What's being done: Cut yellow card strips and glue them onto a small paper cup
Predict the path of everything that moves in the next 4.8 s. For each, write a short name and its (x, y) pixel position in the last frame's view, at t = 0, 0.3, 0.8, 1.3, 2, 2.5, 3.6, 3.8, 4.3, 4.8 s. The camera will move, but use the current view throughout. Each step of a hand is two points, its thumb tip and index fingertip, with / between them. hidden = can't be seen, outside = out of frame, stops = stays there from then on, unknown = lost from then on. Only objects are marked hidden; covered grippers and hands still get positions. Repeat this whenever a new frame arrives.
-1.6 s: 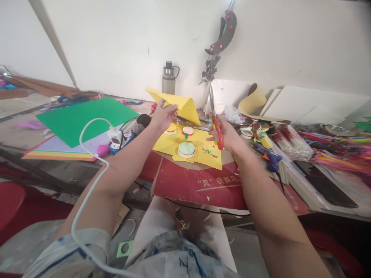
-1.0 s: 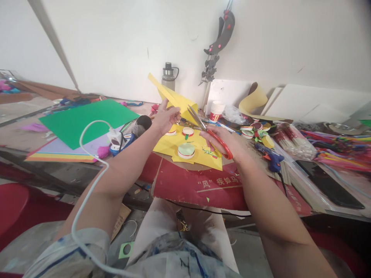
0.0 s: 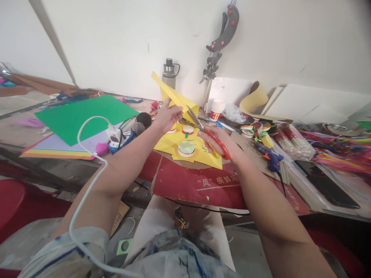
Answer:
red and yellow handled scissors: (205, 130) (205, 131) (206, 129) (222, 117) (207, 129) (205, 131) stops
left hand: (185, 108)/(178, 99) (183, 106)/(176, 99) (179, 106)/(173, 97) (196, 122)/(194, 105) (179, 105)/(172, 93) (184, 110)/(178, 95) stops
right hand: (193, 131)/(206, 141) (195, 131)/(207, 140) (195, 131)/(207, 139) (207, 115)/(212, 115) (194, 130)/(205, 137) (191, 132)/(204, 141) stops

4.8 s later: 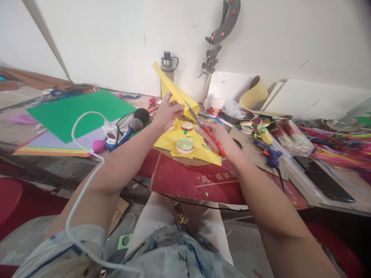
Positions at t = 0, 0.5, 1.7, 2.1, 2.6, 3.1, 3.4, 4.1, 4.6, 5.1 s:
left hand: (185, 106)/(179, 89) (183, 102)/(178, 90) (185, 105)/(182, 92) (184, 102)/(181, 91) (185, 102)/(182, 92) (185, 103)/(183, 92) (184, 100)/(182, 94) stops

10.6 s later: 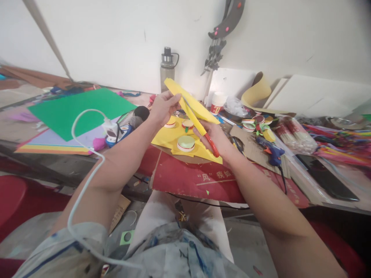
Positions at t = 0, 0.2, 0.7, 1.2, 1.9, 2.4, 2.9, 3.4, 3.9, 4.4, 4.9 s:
red and yellow handled scissors: (201, 127) (202, 129) (202, 129) (201, 128) (202, 128) (203, 127) (202, 126) (204, 127) (223, 120) (235, 108) (217, 118)
yellow card sheet: (193, 103) (193, 103) (193, 103) (193, 103) (193, 104) (195, 105) (195, 104) (186, 95) (187, 86) (200, 86) (202, 97)
left hand: (184, 91)/(179, 96) (185, 93)/(179, 97) (185, 92)/(180, 96) (184, 92)/(179, 95) (185, 93)/(181, 96) (182, 90)/(178, 94) (186, 93)/(180, 96) (166, 75)/(163, 74) (168, 54)/(167, 55) (196, 58)/(195, 56) (196, 81)/(194, 79)
right hand: (189, 130)/(190, 132) (192, 130)/(193, 133) (194, 130)/(197, 135) (192, 128)/(197, 134) (194, 128)/(200, 133) (192, 127)/(196, 132) (191, 127)/(203, 133) (194, 130)/(204, 135) (214, 123)/(227, 134) (224, 106)/(228, 120) (206, 118)/(218, 131)

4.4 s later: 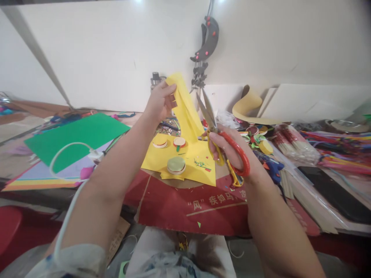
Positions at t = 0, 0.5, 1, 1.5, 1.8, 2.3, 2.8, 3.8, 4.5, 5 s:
red and yellow handled scissors: (217, 134) (202, 143) (199, 143) (199, 141) (199, 141) (199, 141) (198, 142) (199, 141) (199, 140) (205, 135)
yellow card sheet: (187, 108) (187, 119) (191, 121) (197, 121) (197, 121) (196, 122) (195, 122) (195, 122) (196, 124) (190, 133)
left hand: (179, 85)/(178, 82) (181, 105)/(179, 103) (183, 110)/(179, 109) (190, 116)/(184, 118) (190, 116)/(183, 119) (191, 115)/(183, 118) (187, 111)/(181, 117) (192, 113)/(184, 118) (194, 115)/(184, 120) (186, 106)/(178, 114)
right hand: (205, 133)/(213, 145) (190, 144)/(205, 156) (187, 143)/(201, 157) (190, 137)/(199, 152) (190, 136)/(199, 151) (191, 136)/(199, 152) (189, 139)/(201, 152) (187, 137)/(201, 150) (188, 137)/(202, 151) (198, 130)/(205, 145)

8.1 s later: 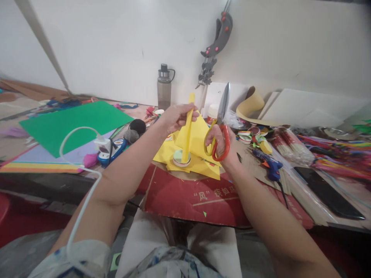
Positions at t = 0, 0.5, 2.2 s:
red and yellow handled scissors: (220, 125) (233, 119) (239, 117)
narrow yellow card strip: (188, 129) (196, 152) (189, 99)
left hand: (198, 101)/(195, 110) (220, 136)/(212, 143) (203, 112)/(196, 116)
right hand: (213, 123)/(212, 132) (213, 125)/(221, 121) (226, 116)/(225, 116)

